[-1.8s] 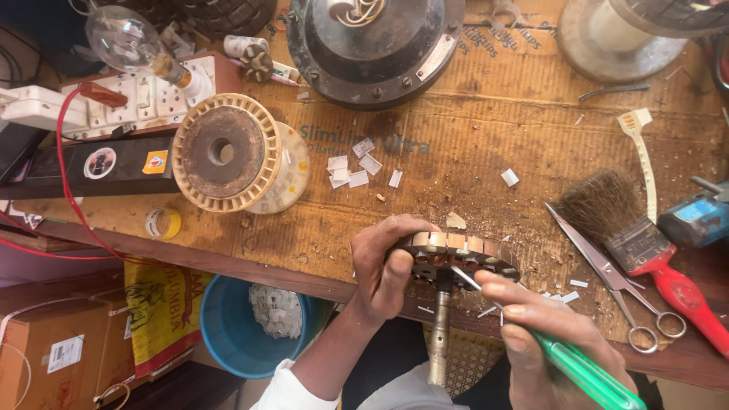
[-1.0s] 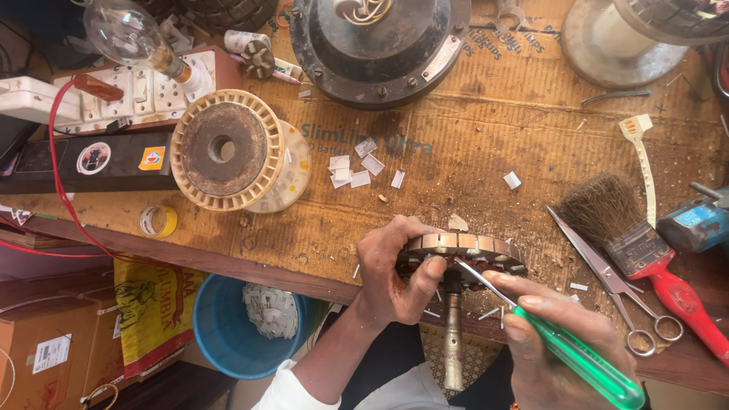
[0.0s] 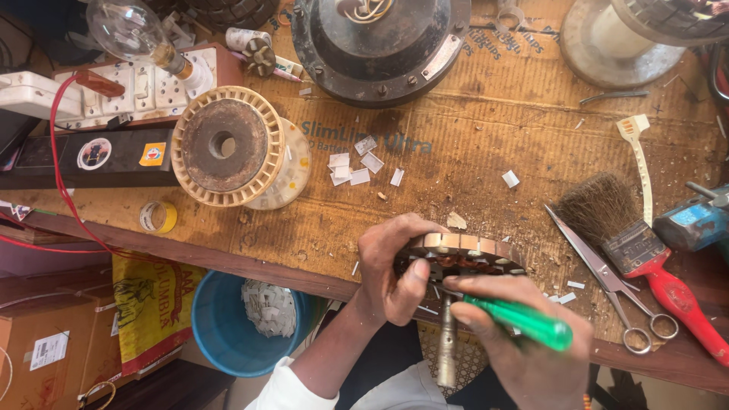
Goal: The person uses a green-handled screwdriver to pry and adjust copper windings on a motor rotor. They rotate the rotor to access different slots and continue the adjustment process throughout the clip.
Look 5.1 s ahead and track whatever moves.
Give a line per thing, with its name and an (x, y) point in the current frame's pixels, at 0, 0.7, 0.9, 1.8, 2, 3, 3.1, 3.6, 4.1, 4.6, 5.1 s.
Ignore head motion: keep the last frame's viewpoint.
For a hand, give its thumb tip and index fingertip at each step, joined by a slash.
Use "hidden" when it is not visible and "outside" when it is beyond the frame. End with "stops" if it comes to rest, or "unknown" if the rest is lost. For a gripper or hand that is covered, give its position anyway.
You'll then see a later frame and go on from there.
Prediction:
motor rotor with copper windings and steel shaft: (457, 262) (458, 265) (456, 263) (448, 258) (456, 250) (462, 249) (463, 248) (462, 256) (466, 264) (484, 277) (482, 251)
green-handled screwdriver: (501, 310) (551, 339) (527, 343) (531, 287) (534, 264) (539, 313) (529, 320) (561, 291) (717, 310) (547, 309) (551, 293)
left hand: (426, 264)/(439, 236) (426, 270)/(439, 240) (423, 265)/(434, 240) (422, 255)/(429, 234) (422, 257)/(435, 222) (435, 250)/(441, 219) (435, 250)/(438, 220) (455, 259)/(442, 231) (440, 265)/(429, 239) (459, 308)/(451, 262) (467, 248)/(452, 201)
right hand: (459, 310)/(471, 285) (499, 313)/(518, 297) (485, 320)/(499, 310) (484, 272)/(496, 250) (493, 259)/(502, 238) (496, 292)/(513, 275) (489, 300)/(500, 285) (521, 278)/(516, 256) (728, 344)/(695, 318) (501, 283)/(532, 238) (500, 263)/(525, 228)

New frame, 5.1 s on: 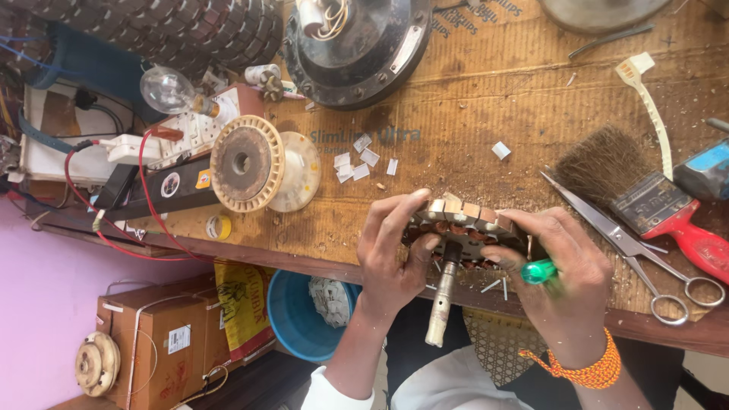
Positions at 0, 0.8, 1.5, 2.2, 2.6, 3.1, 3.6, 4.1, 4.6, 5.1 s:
motor rotor with copper windings and steel shaft: (460, 235) (477, 220) (476, 226) (478, 221) (464, 212) (450, 216) (446, 218) stops
green-handled screwdriver: (536, 270) (540, 235) (560, 246) (559, 243) (580, 231) (683, 276) (536, 207) (547, 193) (532, 155) (499, 194)
left hand: (444, 233)/(422, 190) (456, 176)/(454, 163) (444, 175)/(458, 169) (456, 181)/(467, 151) (442, 170)/(467, 167) (408, 173)/(463, 177) (406, 173)/(465, 176) (404, 175)/(468, 177) stops
right hand: (482, 245)/(504, 207) (517, 211)/(530, 189) (525, 218)/(539, 199) (526, 217)/(541, 199) (545, 235)/(562, 207) (680, 269)/(667, 245) (510, 209)/(535, 179) (524, 200)/(530, 175) (513, 175)/(511, 169) (481, 210)/(481, 189)

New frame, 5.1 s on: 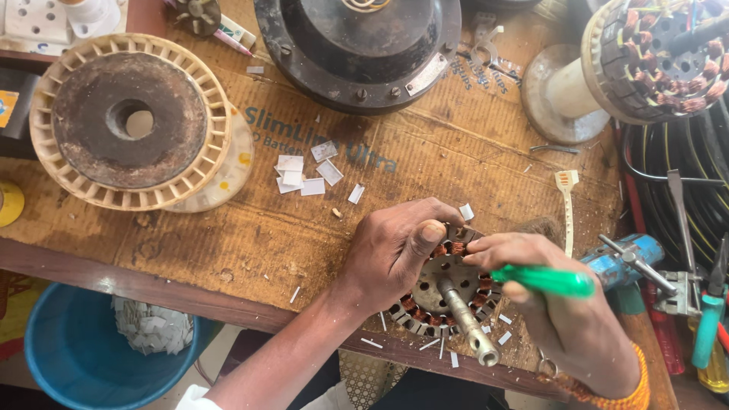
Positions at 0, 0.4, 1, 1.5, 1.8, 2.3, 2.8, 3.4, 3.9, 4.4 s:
motor rotor with copper windings and steel shaft: (444, 282) (445, 292) (443, 295) (465, 310) (463, 407) outside (440, 391) (430, 384) (433, 392) (440, 392)
green-handled screwdriver: (518, 274) (509, 341) (641, 377) (671, 396) (655, 392) outside outside outside outside outside
left hand: (434, 228)/(457, 230) (436, 231)/(456, 231) (439, 229)/(463, 232) (466, 300)/(486, 245) (432, 401)/(477, 382) outside outside/(382, 387) outside outside outside
right hand: (496, 286)/(491, 261) (489, 343)/(485, 308) outside/(622, 356) outside/(646, 360) outside/(619, 356) outside/(586, 389) outside outside/(432, 404) outside/(445, 392) outside/(455, 393)

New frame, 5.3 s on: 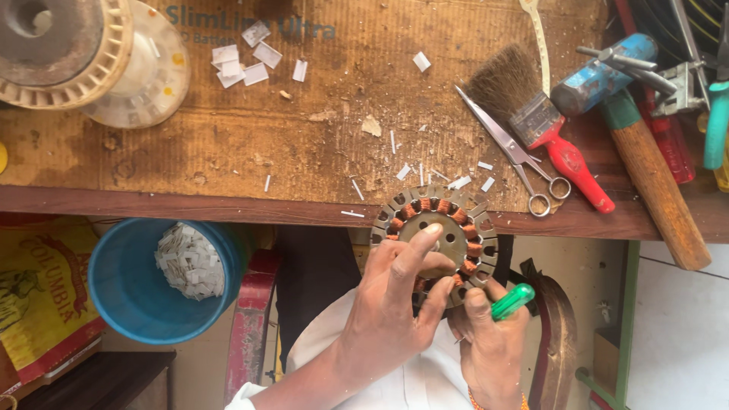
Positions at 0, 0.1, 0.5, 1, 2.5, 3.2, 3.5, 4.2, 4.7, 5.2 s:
motor rotor with copper windings and steel shaft: (434, 244) (430, 242) (430, 243) (432, 240) (422, 233) (411, 236) (409, 233) (406, 236) stops
green-handled screwdriver: (501, 309) (498, 308) (493, 310) (495, 304) (486, 295) (471, 294) (473, 293) (479, 282) (535, 292) (490, 266)
left hand: (449, 282)/(429, 227) (445, 284)/(437, 229) (441, 283)/(449, 258) (425, 283)/(409, 238) (434, 283)/(427, 270) (428, 274)/(434, 264) (404, 292)/(420, 276) (401, 318)/(423, 299) (400, 277)/(404, 270) (393, 280)/(402, 272)
right hand: (479, 293)/(458, 286) (474, 295)/(454, 282) (468, 295)/(448, 285) (469, 292)/(447, 283) (458, 280)/(439, 269) (443, 273)/(425, 277) (447, 272)/(430, 275) (459, 259)/(442, 277) (509, 265)/(485, 254) (441, 259)/(442, 233)

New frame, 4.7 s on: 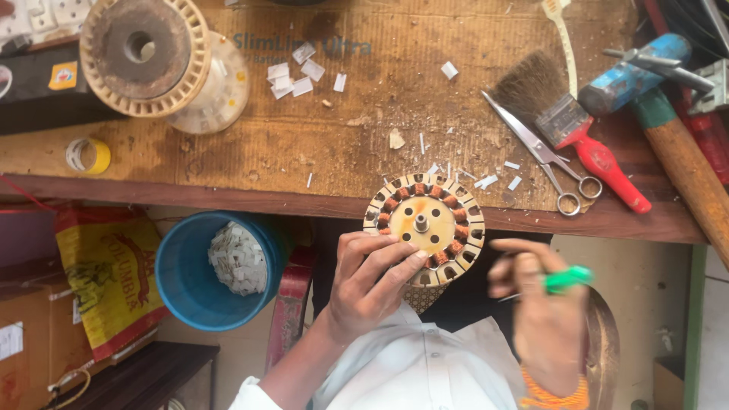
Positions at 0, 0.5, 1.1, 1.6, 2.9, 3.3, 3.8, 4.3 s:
motor rotor with copper windings and steel shaft: (424, 228) (420, 227) (414, 222) (419, 211) (410, 171) (402, 173) (436, 206) (440, 155)
green-handled screwdriver: (549, 285) (503, 244) (476, 170) (456, 132) (440, 206) (474, 265) (593, 199) (559, 140)
left hand: (417, 265)/(420, 256) (411, 267)/(417, 256) (397, 261)/(399, 247) (401, 228)/(383, 215) (402, 200)/(370, 188) (394, 198)/(362, 183) (410, 227)/(403, 187) (415, 193)/(440, 175)
right hand: (522, 257)/(501, 250) (453, 242)/(453, 218) (434, 207)/(433, 193) (421, 167)/(428, 169) (421, 190)/(433, 176) (445, 254)/(462, 244) (566, 220)/(596, 184) (581, 183)/(594, 151)

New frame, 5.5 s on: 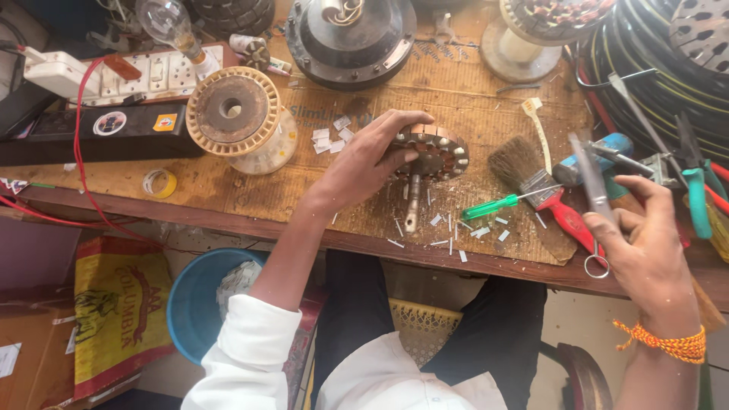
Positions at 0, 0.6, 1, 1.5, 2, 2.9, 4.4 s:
motor rotor with copper windings and steel shaft: (424, 157) (435, 171) (443, 170) (446, 178) (447, 177) (426, 190) (433, 197)
steel scissors: (599, 205) (535, 257) (510, 228) (499, 229) (510, 240) (543, 332) (477, 299)
left hand: (415, 156)/(428, 118) (416, 163)/(457, 130) (411, 163)/(478, 139) (429, 163)/(487, 149) (433, 159)/(495, 147) (489, 111)/(514, 108) (450, 196)/(444, 191)
right hand: (591, 216)/(625, 181) (539, 271)/(543, 239) (518, 242)/(521, 219) (527, 253)/(528, 231) (527, 255)/(532, 238) (567, 338)/(534, 322) (483, 308)/(475, 298)

